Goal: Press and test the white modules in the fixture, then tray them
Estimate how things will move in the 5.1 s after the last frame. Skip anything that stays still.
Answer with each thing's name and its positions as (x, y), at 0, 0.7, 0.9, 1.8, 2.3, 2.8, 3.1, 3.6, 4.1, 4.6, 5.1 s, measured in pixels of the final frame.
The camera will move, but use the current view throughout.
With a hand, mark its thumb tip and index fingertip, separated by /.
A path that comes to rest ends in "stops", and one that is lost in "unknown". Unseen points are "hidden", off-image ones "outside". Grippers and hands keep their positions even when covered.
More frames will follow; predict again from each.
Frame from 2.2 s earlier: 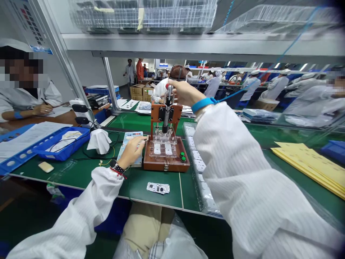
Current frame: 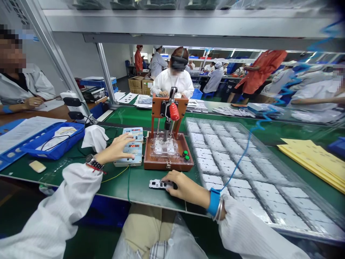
red-handled press lever: (174, 112) (174, 112) (174, 112) (174, 112) (174, 112) (174, 114) (175, 115) (175, 115) (184, 77) (172, 76) (172, 76)
white module: (166, 185) (169, 182) (174, 183) (172, 189) (166, 186) stops
left hand: (136, 156)/(136, 142) (148, 181)/(154, 173) (148, 188)/(153, 182) (156, 192)/(151, 191) (158, 184)/(155, 187) (152, 181)/(150, 186) (154, 184)/(151, 189) (155, 186)/(152, 191) (155, 186)/(151, 191) (154, 184)/(150, 188) (153, 183)/(150, 188)
right hand: (169, 190)/(161, 182) (175, 187)/(167, 176) (172, 191)/(168, 177) (173, 197)/(171, 181) (168, 189)/(164, 175) (167, 121)/(166, 105) (166, 120)/(165, 108) (166, 120)/(165, 106) (172, 83)/(170, 89) (189, 105)/(186, 104) (169, 156)/(166, 151)

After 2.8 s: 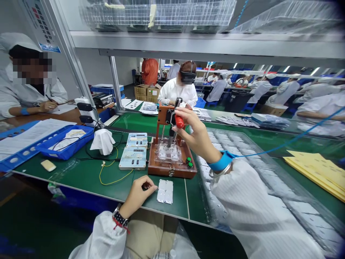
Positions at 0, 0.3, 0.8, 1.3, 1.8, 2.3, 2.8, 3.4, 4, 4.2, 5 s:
red-handled press lever: (180, 122) (180, 122) (180, 123) (190, 91) (178, 87) stops
white module: (162, 153) (162, 153) (162, 153) (162, 153) (162, 153) (162, 153) (163, 151) (164, 154) (231, 162) (230, 161) (227, 164)
white module: (174, 155) (174, 155) (174, 155) (174, 155) (174, 155) (174, 154) hidden hidden (238, 165) (237, 164) hidden
right hand: (173, 127)/(173, 113) (172, 127)/(171, 116) (172, 126)/(171, 114) (179, 95)/(177, 100) (193, 113)/(191, 113) (172, 161)/(170, 156) (159, 158)/(155, 153) (159, 159)/(158, 151) (226, 159)/(233, 158) (223, 158)/(230, 159) (220, 157)/(226, 162)

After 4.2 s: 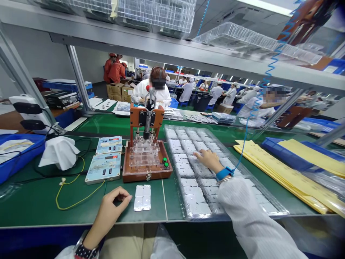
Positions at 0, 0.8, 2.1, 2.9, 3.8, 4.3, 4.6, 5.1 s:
red-handled press lever: (148, 88) (148, 88) (148, 88) (148, 88) (148, 88) (148, 88) (151, 76) (148, 123)
white module: (139, 198) (139, 198) (137, 204) (138, 158) stops
white module: (147, 197) (147, 197) (151, 203) (150, 158) stops
left hand: (129, 196)/(127, 202) (129, 195)/(128, 202) (137, 213)/(143, 193) (140, 161)/(144, 151) (141, 160)/(145, 152) (140, 193)/(149, 186) (142, 207)/(150, 206) (120, 164)/(123, 158)
right hand: (193, 153)/(198, 154) (191, 153)/(196, 157) (151, 214)/(149, 198) (149, 158)/(145, 153) (149, 158)/(145, 154) (166, 91)/(163, 93) (148, 71)/(145, 74) (148, 132)/(139, 126)

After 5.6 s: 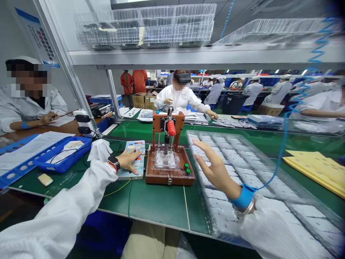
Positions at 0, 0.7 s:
left hand: (139, 175)/(143, 153) (132, 171)/(136, 149)
right hand: (197, 155)/(193, 143) (207, 162)/(202, 157)

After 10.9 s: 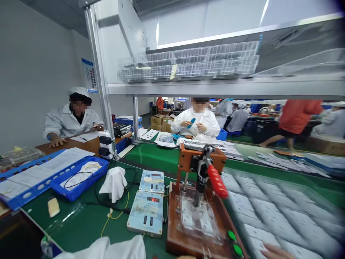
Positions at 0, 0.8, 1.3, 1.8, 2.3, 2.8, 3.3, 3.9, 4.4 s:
red-handled press lever: (217, 182) (217, 182) (219, 183) (223, 165) (205, 131) stops
white module: (187, 217) (187, 217) (187, 217) (187, 217) (187, 217) (187, 217) (188, 214) (203, 229) outside
white module: (206, 222) (206, 222) (206, 222) (206, 222) (206, 222) (207, 225) hidden hidden outside

